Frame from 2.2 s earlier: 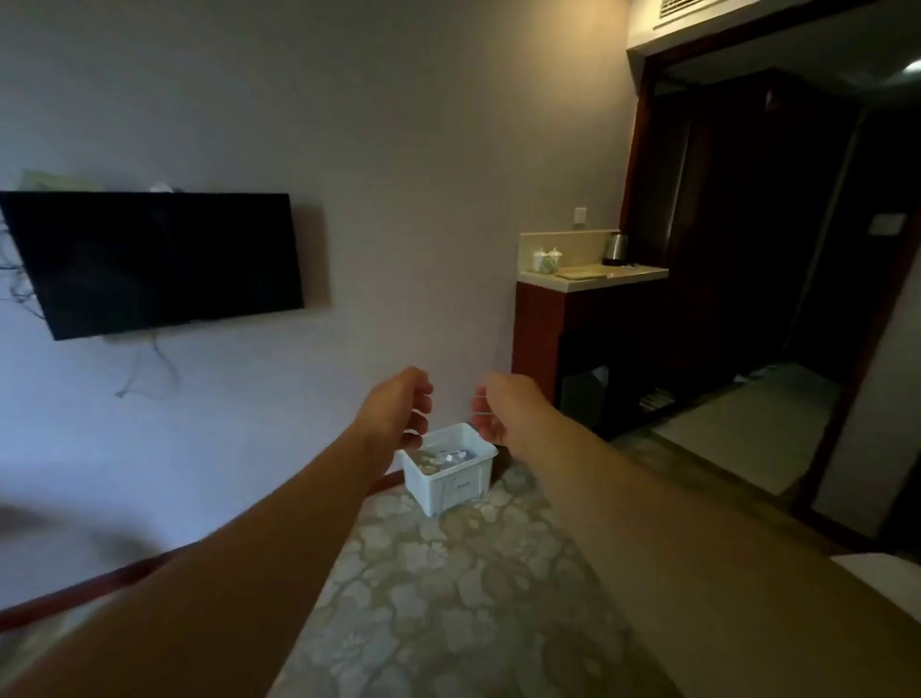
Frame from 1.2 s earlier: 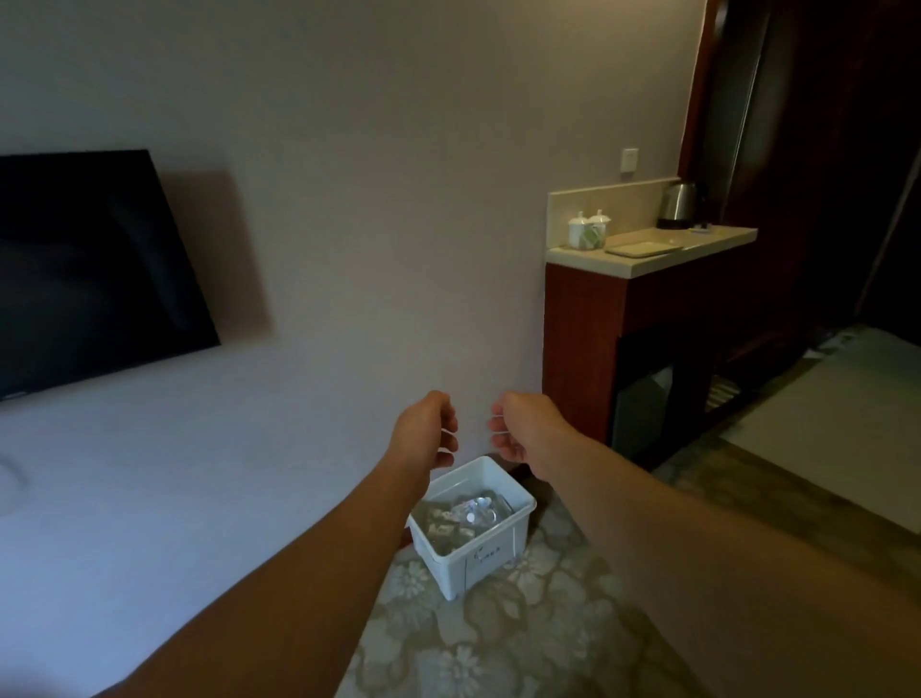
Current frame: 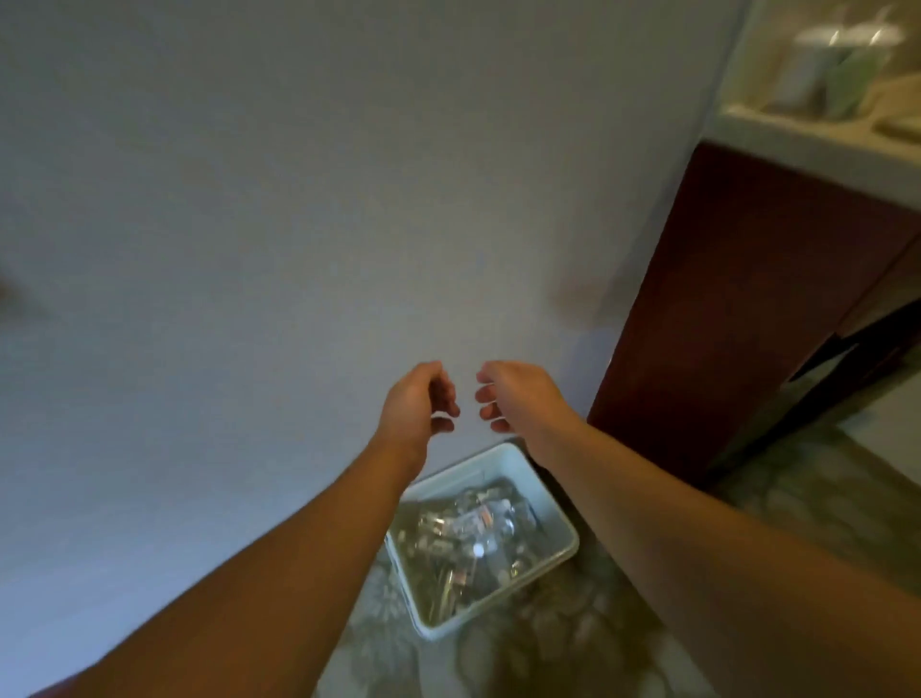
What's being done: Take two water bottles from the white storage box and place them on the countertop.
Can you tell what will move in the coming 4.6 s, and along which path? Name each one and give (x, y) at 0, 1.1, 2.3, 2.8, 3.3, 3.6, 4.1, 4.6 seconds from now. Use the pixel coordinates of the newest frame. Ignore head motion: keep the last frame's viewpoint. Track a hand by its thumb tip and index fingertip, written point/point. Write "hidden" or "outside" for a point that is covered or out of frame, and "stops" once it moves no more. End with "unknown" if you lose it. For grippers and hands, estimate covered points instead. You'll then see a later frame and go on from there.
clear water bottle with white cap: hidden (477, 523) (511, 452) (774, 196) outside outside outside outside
clear water bottle with white cap: hidden hidden (543, 457) (859, 216) outside outside outside outside
left hand: (438, 370)/(449, 388) (482, 505)/(479, 508) (516, 427)/(531, 444) (812, 177)/(794, 167) outside outside outside outside
right hand: (485, 372)/(475, 382) (511, 531)/(493, 517) (552, 453)/(530, 455) (831, 214)/(799, 224) outside outside outside outside

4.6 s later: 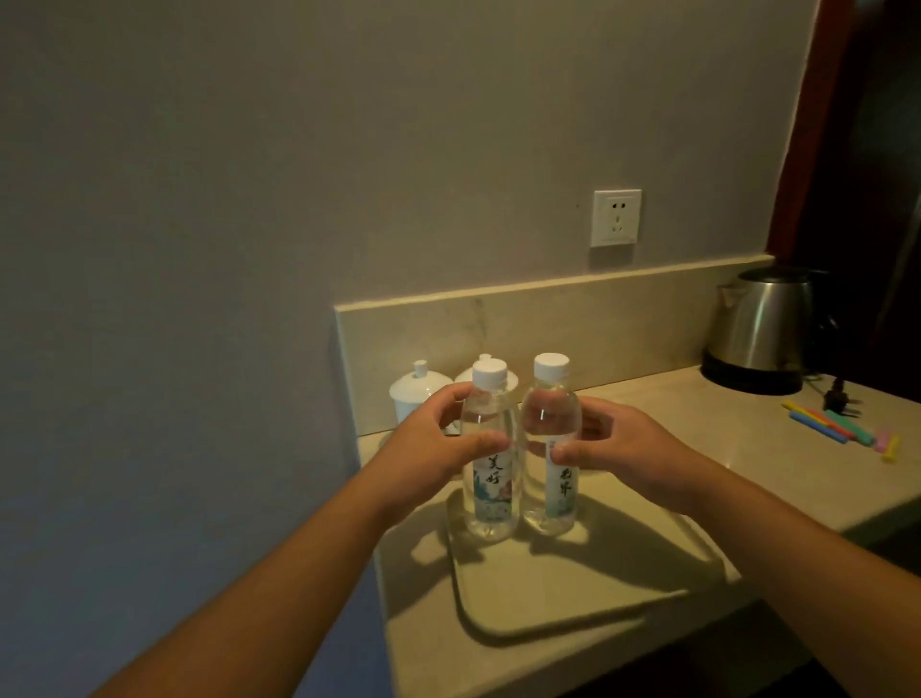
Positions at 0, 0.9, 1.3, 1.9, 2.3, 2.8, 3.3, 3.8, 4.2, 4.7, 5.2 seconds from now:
clear water bottle with white cap: (491, 453) (501, 448) (501, 386) stops
clear water bottle with white cap: (550, 446) (574, 430) stops
left hand: (506, 436)/(487, 387) (521, 409)/(471, 381) (304, 426)/(340, 435) outside outside outside outside outside outside outside outside
right hand: (545, 449)/(535, 401) (588, 400)/(577, 368) (467, 391)/(457, 391) outside outside outside outside outside unknown

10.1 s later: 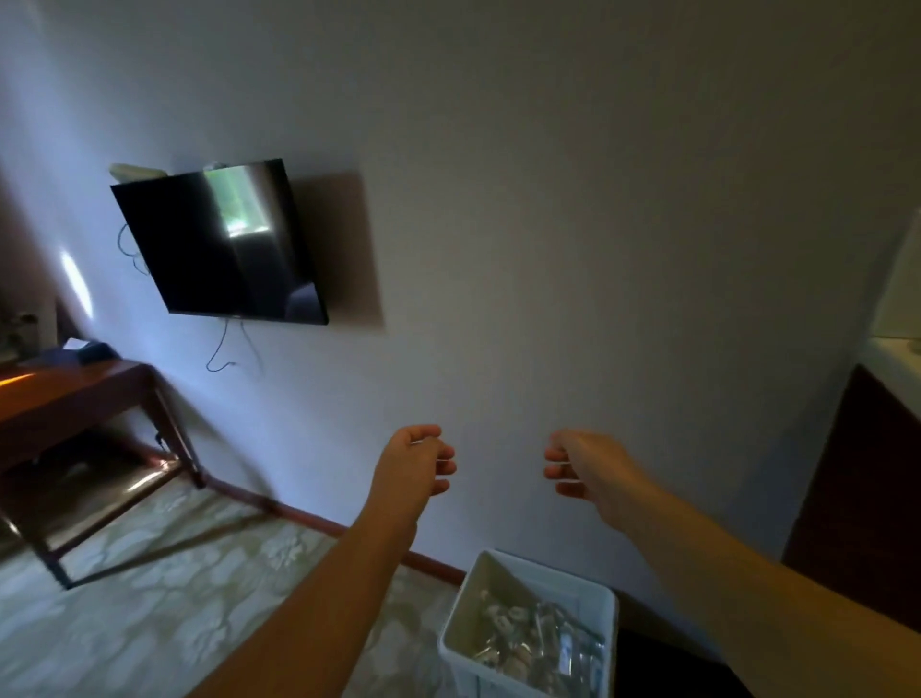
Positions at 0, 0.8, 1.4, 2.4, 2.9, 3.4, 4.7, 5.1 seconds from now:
clear water bottle with white cap: hidden hidden (501, 619) (511, 622) (516, 632) (528, 585) outside outside
clear water bottle with white cap: hidden hidden hidden (540, 658) (542, 645) (554, 601) outside outside
left hand: (432, 444)/(440, 432) (488, 469)/(498, 463) (510, 606)/(509, 616) (519, 616)/(514, 624) (524, 633)/(525, 631) (535, 587)/(542, 587) outside outside
right hand: (552, 441)/(548, 449) (529, 482)/(523, 485) (536, 655)/(547, 666) (536, 646)/(535, 654) (524, 656)/(542, 651) (543, 586)/(543, 587) outside outside

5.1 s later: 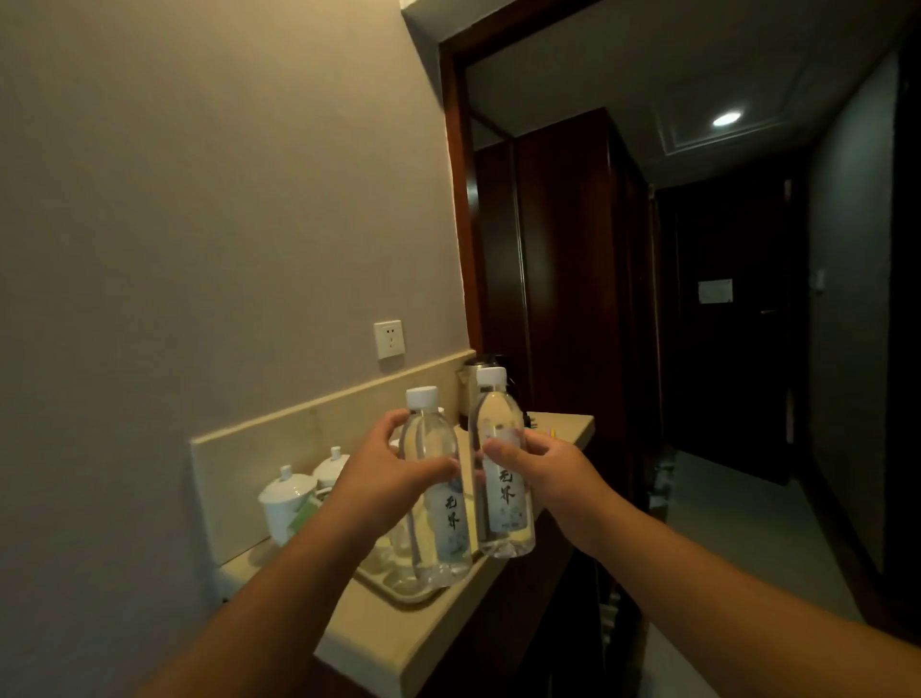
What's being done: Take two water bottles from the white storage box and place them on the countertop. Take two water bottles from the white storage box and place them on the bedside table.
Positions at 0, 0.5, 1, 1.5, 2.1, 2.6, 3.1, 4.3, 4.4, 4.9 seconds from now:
clear water bottle with white cap: (435, 489) (456, 446) (450, 484) (449, 484) (444, 482) (443, 481) (443, 481) hidden hidden hidden
clear water bottle with white cap: (501, 465) (482, 452) (468, 476) (453, 482) (447, 478) (447, 478) (447, 478) hidden hidden hidden
left hand: (457, 469)/(419, 410) (474, 445)/(444, 372) (456, 480)/(439, 429) (437, 456)/(424, 433) (432, 449)/(416, 428) (443, 400)/(421, 400) (182, 613)/(189, 632) unknown
right hand: (488, 443)/(482, 440) (473, 444)/(473, 427) (471, 471)/(463, 452) (475, 498)/(462, 463) (496, 529)/(472, 502) (483, 481)/(490, 489) (272, 638)/(295, 665) outside outside outside

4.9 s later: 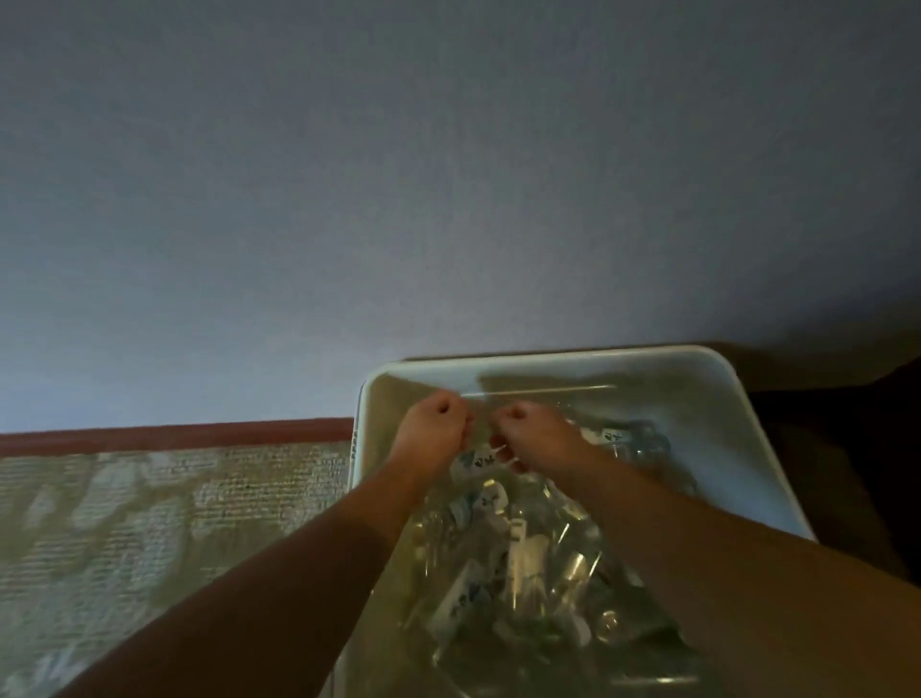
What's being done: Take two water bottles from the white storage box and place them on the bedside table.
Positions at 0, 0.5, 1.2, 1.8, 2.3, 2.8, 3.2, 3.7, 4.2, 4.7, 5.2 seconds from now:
left hand: (457, 406)/(469, 426) (483, 523)/(466, 469) (595, 484)/(575, 477) unknown
right hand: (496, 424)/(489, 430) (476, 471)/(482, 452) (692, 417)/(677, 398) unknown

